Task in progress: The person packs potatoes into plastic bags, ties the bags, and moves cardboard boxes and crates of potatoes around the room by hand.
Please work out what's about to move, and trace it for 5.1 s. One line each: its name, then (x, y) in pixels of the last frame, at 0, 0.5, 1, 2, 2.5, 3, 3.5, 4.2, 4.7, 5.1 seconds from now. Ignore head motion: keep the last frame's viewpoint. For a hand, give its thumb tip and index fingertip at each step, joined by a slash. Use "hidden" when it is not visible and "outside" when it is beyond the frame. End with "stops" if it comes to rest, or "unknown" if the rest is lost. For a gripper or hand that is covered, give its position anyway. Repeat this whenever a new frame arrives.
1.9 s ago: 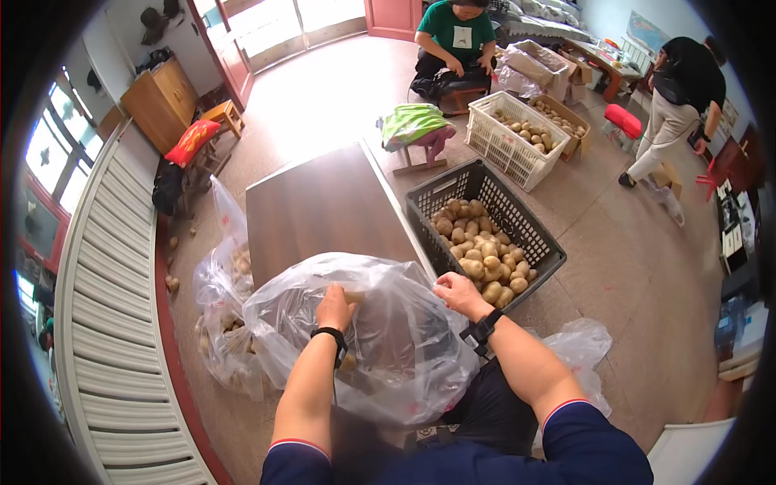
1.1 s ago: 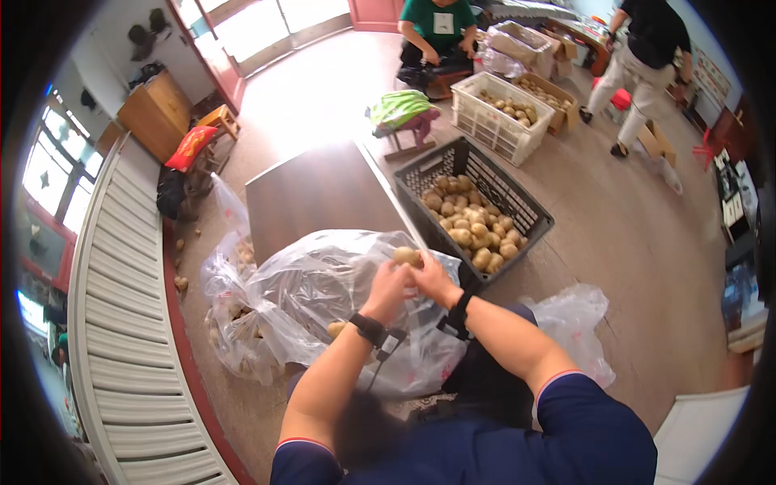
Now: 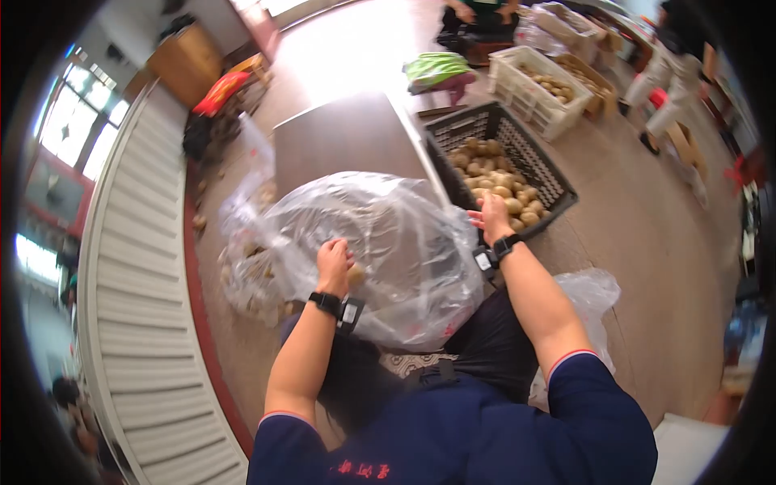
oval yellow potato: (356, 275) (356, 275) (399, 249) (481, 196) hidden hidden hidden hidden hidden hidden
large clear plastic bag: (376, 255) (363, 263) (376, 254) (376, 254) (375, 254) (381, 259) (379, 264) (371, 202) (361, 207) (366, 216)
clear plastic bag: (586, 309) (586, 309) (586, 309) (586, 309) (586, 309) (586, 309) (560, 276) (526, 124) (416, 146) (423, 188)
left hand: (344, 241)/(344, 239) (294, 249)/(292, 252) (362, 272)/(358, 263) (342, 234)/(331, 225) (297, 253)/(285, 256) (331, 255)/(320, 265) (310, 247)/(312, 252) (309, 180)/(325, 191) (268, 197)/(277, 192) (271, 197)/(278, 194)
right hand: (483, 190)/(481, 194) (435, 229)/(447, 202) (417, 255)/(418, 231) (479, 187)/(476, 192) (572, 236)/(597, 235) (556, 284)/(566, 307) (562, 280)/(560, 284) (465, 180)/(458, 189) (478, 212)/(477, 196) (571, 299)/(570, 301)

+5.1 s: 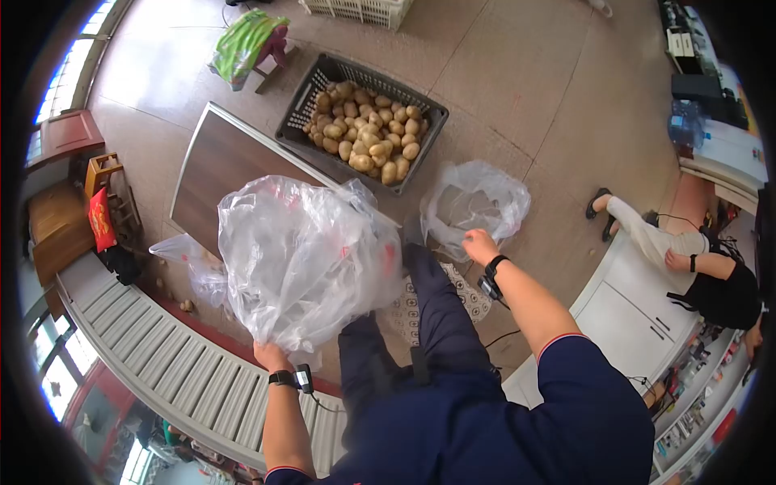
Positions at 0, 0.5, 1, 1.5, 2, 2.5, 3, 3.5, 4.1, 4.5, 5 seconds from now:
large clear plastic bag: (303, 267) (305, 246) (304, 243) (286, 229) (320, 240) (597, 159) (648, 165) (649, 157) (651, 77) (647, 47) (650, 43)
clear plastic bag: (325, 249) (328, 242) (323, 231) hidden hidden hidden hidden hidden hidden hidden hidden
clear plastic bag: (477, 206) (469, 202) (469, 207) (428, 248) (500, 250) (634, 208) hidden hidden hidden hidden hidden
left hand: (269, 336)/(266, 326) (286, 305)/(284, 302) (280, 311)/(275, 297) (313, 320)/(313, 303) (377, 325)/(372, 306) (622, 254)/(622, 246) (634, 179)/(621, 166) outside/(644, 1) unknown
right hand: (466, 241)/(467, 235) (428, 238)/(434, 233) (455, 236)/(457, 234) (359, 327)/(342, 313) (421, 398)/(411, 381) (652, 274)/(662, 244) (669, 252)/(672, 244) (692, 216)/(692, 213) (681, 89)/(682, 90) (688, 70)/(687, 73) (694, 76)/(695, 79)

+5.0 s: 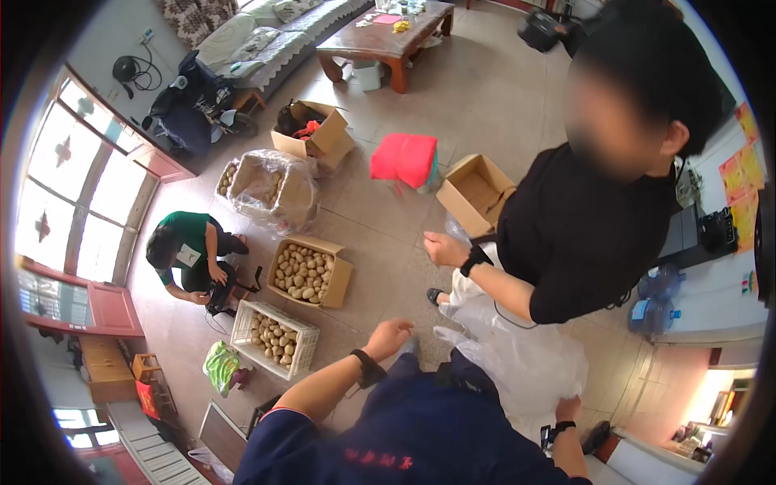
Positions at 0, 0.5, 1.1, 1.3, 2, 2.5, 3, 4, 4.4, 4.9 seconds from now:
large clear plastic bag: (521, 352) (543, 339) (565, 275) (567, 243) (546, 145) (533, 103) (489, 76) (427, 42) (421, 50) (397, 66)
left hand: (405, 332)/(410, 327) (424, 321)/(426, 321) (425, 305)/(427, 308) (433, 282)/(436, 283) (452, 177)/(452, 181) (442, 152)/(443, 155) (435, 156)/(434, 158) (476, 137)/(474, 139) (490, 144)/(487, 146) (498, 147)/(494, 151)
right hand: (560, 397)/(567, 393) (579, 375)/(583, 372) (601, 300)/(603, 302) (601, 274)/(603, 276) (579, 149)/(580, 151) (555, 100)/(555, 99) (505, 66)/(505, 66) (440, 29)/(440, 28) (416, 35)/(415, 34) (394, 48)/(390, 48)

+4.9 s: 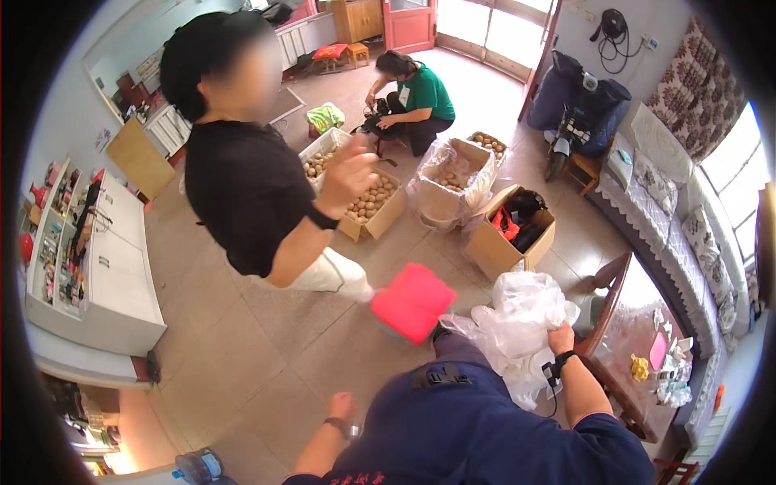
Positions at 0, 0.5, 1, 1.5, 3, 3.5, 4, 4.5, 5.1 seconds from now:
large clear plastic bag: (519, 325) (528, 309) (552, 287) (573, 263) (568, 266) (565, 280) (548, 295) (508, 322) (508, 322)
cardboard box holding red and black items: (512, 230) (512, 230) (512, 230) (512, 230) (473, 237) (480, 227) (474, 232) (466, 230) (438, 234)
left hand: (349, 397)/(352, 394) (359, 384)/(363, 386) (415, 296)/(416, 294) (468, 230)/(469, 232) (439, 250)/(435, 255) (449, 239)/(445, 243) (439, 245)/(437, 249) (439, 255)/(437, 258) (414, 257)/(412, 260)
right hand: (551, 326)/(555, 322) (571, 303)/(574, 301) (593, 282)/(595, 281) (599, 269)/(603, 272) (589, 281)/(591, 283) (579, 306)/(580, 306) (549, 325)/(558, 329) (552, 289)/(554, 290) (543, 301)/(543, 302)

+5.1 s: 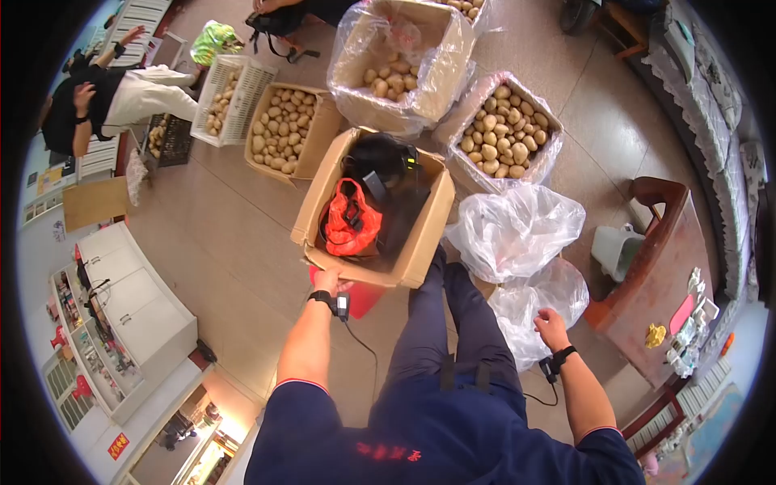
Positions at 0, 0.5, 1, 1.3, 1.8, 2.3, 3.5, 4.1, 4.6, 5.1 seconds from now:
large clear plastic bag: (515, 230) (515, 230) (514, 233) (517, 264) (532, 272) (509, 226) stops
cardboard box holding red and black items: (373, 206) (385, 197) (393, 187) (395, 184) stops
left hand: (340, 267)/(342, 265) (350, 245)/(350, 244) (352, 223)/(354, 223) (354, 220)/(355, 221) (375, 238)/(366, 233) (362, 293)/(360, 285) (390, 146)/(390, 146) (530, 153)/(512, 157) (590, 142)/(567, 146) (520, 106)/(508, 112)
right hand: (536, 319)/(539, 312) (525, 305)/(528, 299) (499, 244)/(503, 215) (525, 259)/(521, 253) (534, 315)/(533, 309) (531, 346)/(534, 335) (631, 287)/(627, 280) (681, 180)/(676, 176) (687, 170)/(681, 168) (685, 83)/(679, 83)

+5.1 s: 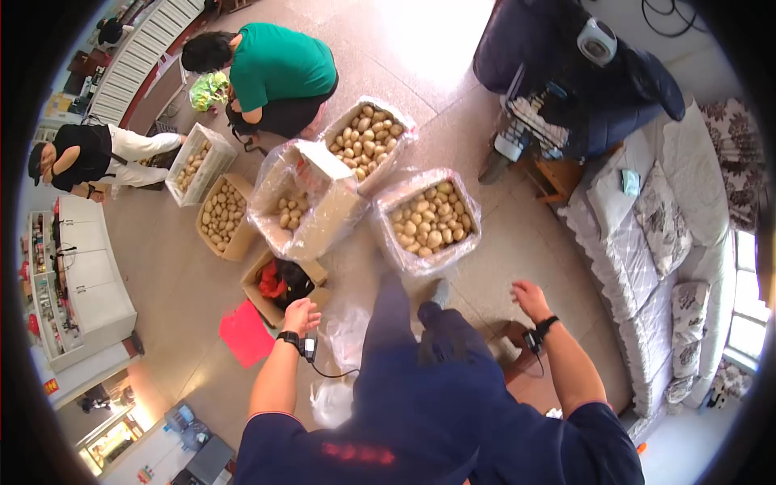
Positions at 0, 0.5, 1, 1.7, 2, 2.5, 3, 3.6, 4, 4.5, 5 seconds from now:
clear plastic bag full of potatoes: (428, 221) (428, 221) (426, 217) (424, 199) (425, 193) (426, 200) (442, 190) (453, 189) (420, 210) (406, 224) (389, 227)
left hand: (309, 301)/(309, 298) (358, 225)/(359, 223) (372, 221)/(366, 212) (372, 208)/(369, 205) (380, 213)/(364, 215) (396, 236)/(391, 240) (408, 227)/(412, 235) (384, 223)/(392, 234) (382, 251)/(389, 258) (376, 266)/(381, 272) (360, 261)/(362, 267)
right hand: (516, 286)/(513, 282) (523, 227)/(522, 228) (477, 213)/(483, 215) (484, 204)/(481, 203) (474, 158)/(470, 155) (481, 238)/(481, 243) (488, 212)/(490, 220) (509, 177)/(509, 189) (498, 190)/(502, 205) (456, 220)/(463, 226) (435, 221)/(445, 226)

